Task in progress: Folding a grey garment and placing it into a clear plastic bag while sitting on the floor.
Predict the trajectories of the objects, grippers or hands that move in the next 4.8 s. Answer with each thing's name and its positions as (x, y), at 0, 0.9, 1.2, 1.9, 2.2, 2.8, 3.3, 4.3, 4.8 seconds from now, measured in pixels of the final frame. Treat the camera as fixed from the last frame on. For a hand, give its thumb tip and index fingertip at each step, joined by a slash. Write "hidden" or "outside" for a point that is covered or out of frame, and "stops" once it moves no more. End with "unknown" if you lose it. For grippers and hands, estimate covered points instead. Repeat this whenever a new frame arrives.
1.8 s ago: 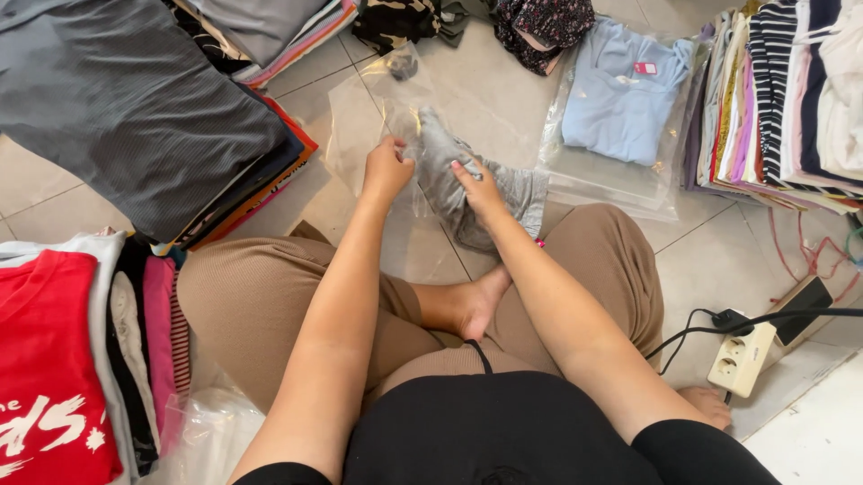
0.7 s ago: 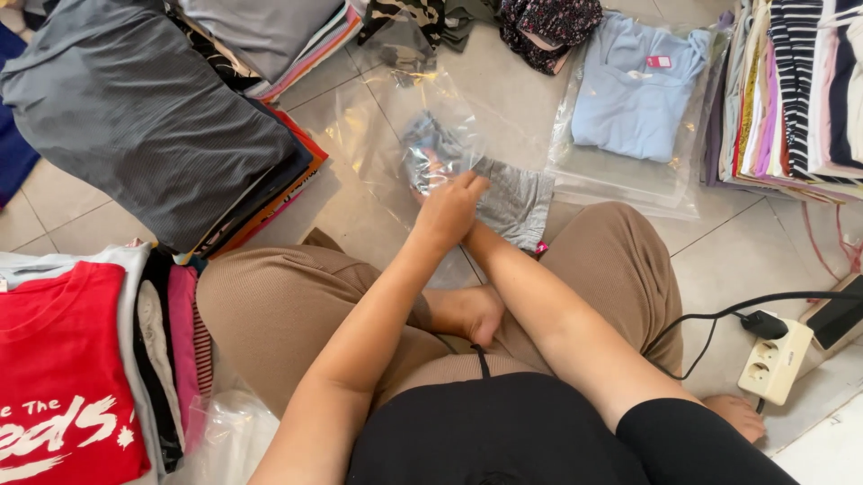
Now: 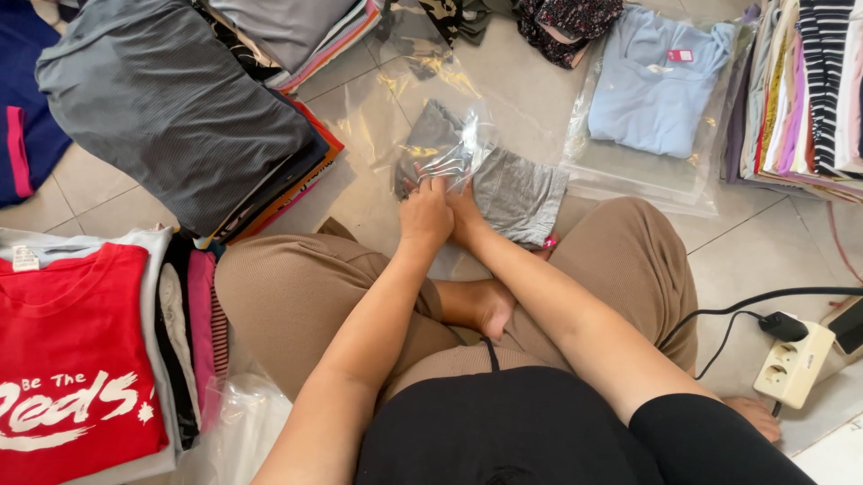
folded grey garment with pink tag: (477, 175) (474, 170) (476, 166) (470, 164) (467, 158) (463, 165) (450, 157) (439, 166) (433, 165)
clear plastic bag: (415, 128) (409, 123) (404, 113) (400, 114) (398, 115) (397, 114) (386, 113) (385, 129) (378, 138)
left hand: (442, 201)/(440, 192) (462, 203)/(460, 201) (458, 200)/(449, 189) (454, 205)/(451, 196) (450, 206)/(450, 199) (450, 195)/(448, 177) (449, 190)/(451, 172) (418, 183)/(402, 188) (404, 172)/(406, 182)
right hand: (426, 214)/(415, 185) (455, 156)/(429, 133) (409, 176)/(400, 150) (409, 169)/(407, 157) (400, 190)/(386, 161) (447, 187)/(431, 145) (404, 157)/(405, 111) (483, 191)/(501, 179) (491, 178)/(498, 194)

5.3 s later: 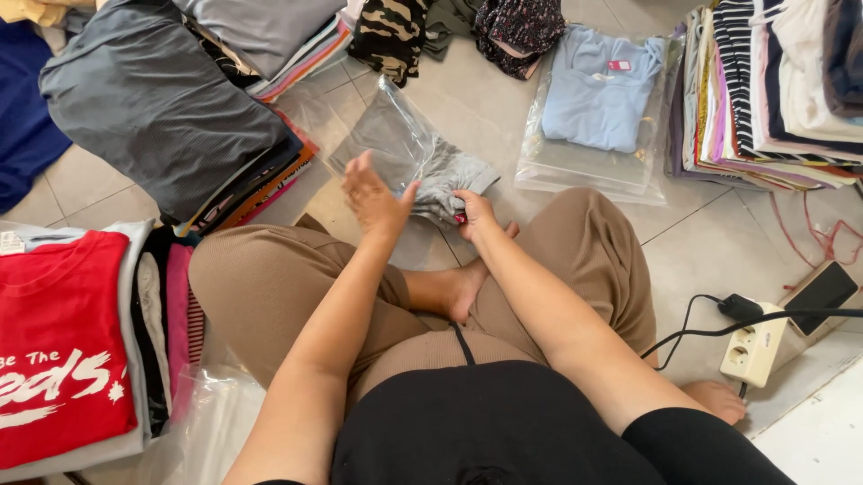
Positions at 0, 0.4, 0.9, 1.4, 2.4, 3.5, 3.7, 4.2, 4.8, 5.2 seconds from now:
folded grey garment with pink tag: (415, 159) (420, 160) (484, 83) (485, 114) (446, 37) (395, 148) (394, 143) (389, 151) (394, 147) (396, 149)
clear plastic bag: (367, 135) (369, 134) (456, 92) (454, 135) (441, 48) (395, 151) (394, 147) (389, 153) (394, 149) (396, 151)
left hand: (416, 184)/(369, 159) (418, 151)/(425, 149) (431, 27)/(432, 32) (450, 77)/(443, 83) outside (440, 215)/(431, 184) (417, 229)/(420, 199) (392, 233)/(393, 237) (400, 230)/(381, 233) (402, 230)/(385, 234)
right hand: (452, 188)/(463, 190) (451, 184)/(464, 171) (504, 70)/(501, 42) (516, 90)/(511, 63) (412, 45)/(427, 10) (431, 198)/(433, 212) (429, 195)/(428, 204) (431, 196)/(432, 203) (429, 189)/(434, 200) (407, 221)/(416, 222)

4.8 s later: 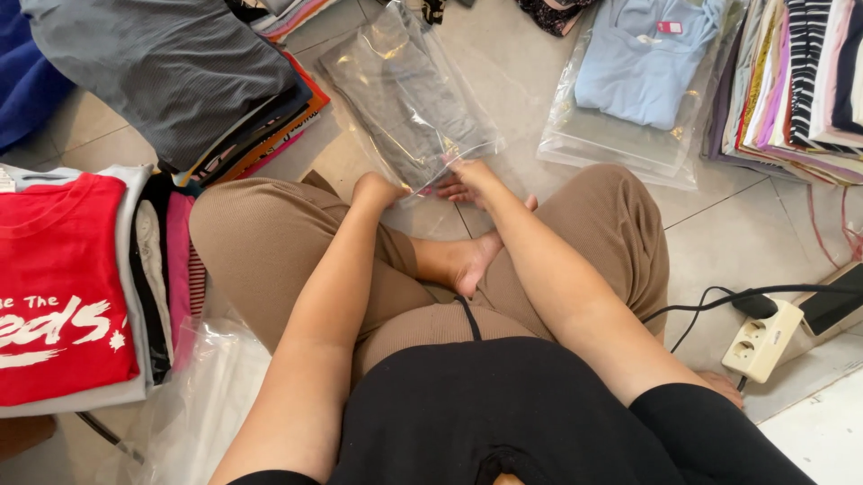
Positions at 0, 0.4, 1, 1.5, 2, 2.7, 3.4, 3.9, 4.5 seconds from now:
left hand: (408, 195)/(387, 197) (410, 195)/(391, 197) (406, 173)/(388, 186) (411, 174)/(389, 183) (413, 176)/(391, 185) (404, 174)/(390, 184) (401, 172)/(387, 183) (388, 214)/(389, 212) (419, 179)/(420, 155)
right hand: (442, 153)/(446, 165) (417, 187)/(425, 187) (423, 191)/(429, 192) (416, 193)/(427, 174) (422, 198)/(429, 193) (433, 195)/(431, 191) (412, 179)/(420, 167) (404, 190)/(398, 163) (445, 176)/(447, 170)

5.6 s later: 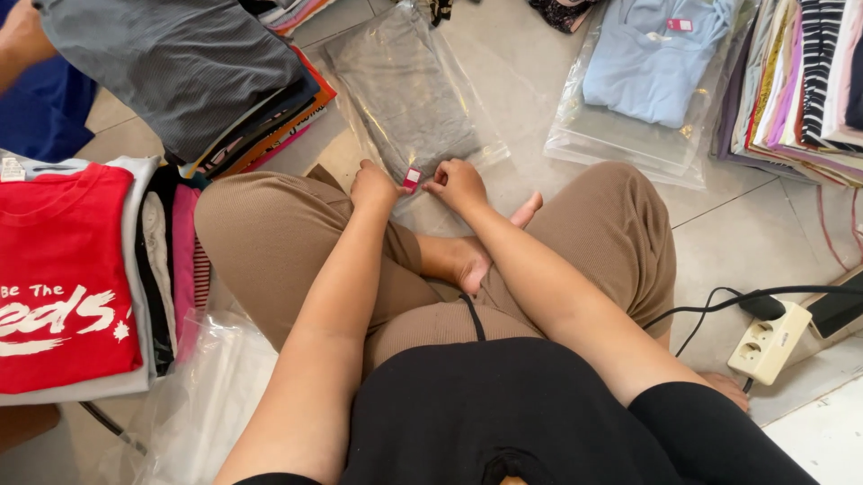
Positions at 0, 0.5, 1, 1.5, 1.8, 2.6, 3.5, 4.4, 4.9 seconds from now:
left hand: (403, 190)/(370, 173) (405, 197)/(370, 171) (410, 201)/(372, 172) (413, 201)/(372, 173) (413, 203)/(373, 173) (402, 204)/(376, 173) (417, 207)/(378, 175) (412, 208)/(376, 177) (410, 203)/(373, 184)
right hand: (427, 190)/(439, 186) (426, 192)/(441, 186) (424, 192)/(442, 186) (426, 194)/(444, 187) (425, 194)/(443, 188) (427, 193)/(447, 183) (462, 178)/(485, 171) (497, 153)/(517, 154) (496, 149)/(504, 146)

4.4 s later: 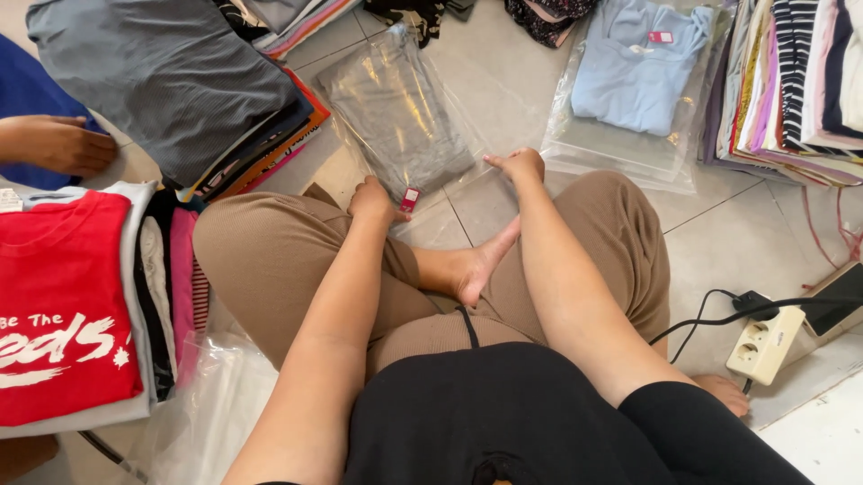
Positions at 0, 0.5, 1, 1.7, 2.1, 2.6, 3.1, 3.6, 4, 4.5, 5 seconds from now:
left hand: (407, 218)/(371, 189) (405, 214)/(367, 196) (418, 214)/(406, 203) (432, 211)/(421, 208) (434, 208)/(421, 208) (429, 216)/(419, 211) (427, 215)/(421, 212) (428, 213)/(422, 212) (426, 215)/(423, 214) stops
right hand: (489, 161)/(508, 162) (488, 157)/(496, 155) (459, 159)/(468, 169) (438, 189)/(447, 193) (429, 202)/(440, 202) (430, 203)/(444, 204) (430, 203)/(439, 206) (432, 199)/(442, 203) (435, 196)/(439, 201) (447, 187)/(454, 190) (456, 178)/(460, 183)

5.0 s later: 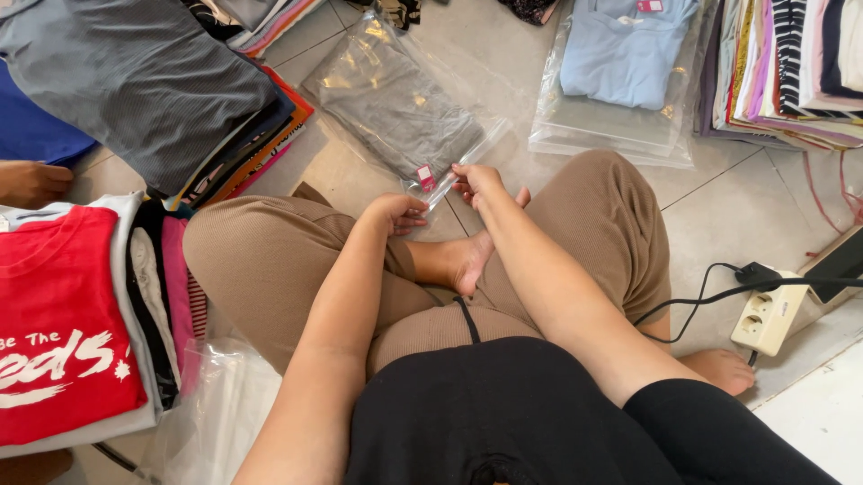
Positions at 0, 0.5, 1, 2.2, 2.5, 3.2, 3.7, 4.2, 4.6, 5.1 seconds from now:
right hand: (451, 165)/(456, 170) (457, 158)/(465, 161) (465, 152)/(470, 157) (483, 141)/(487, 144) (484, 143)/(488, 144) (496, 135)/(495, 145) (494, 136)/(496, 140) (475, 139)/(483, 150) (464, 154)/(467, 159) (493, 127)/(496, 132)

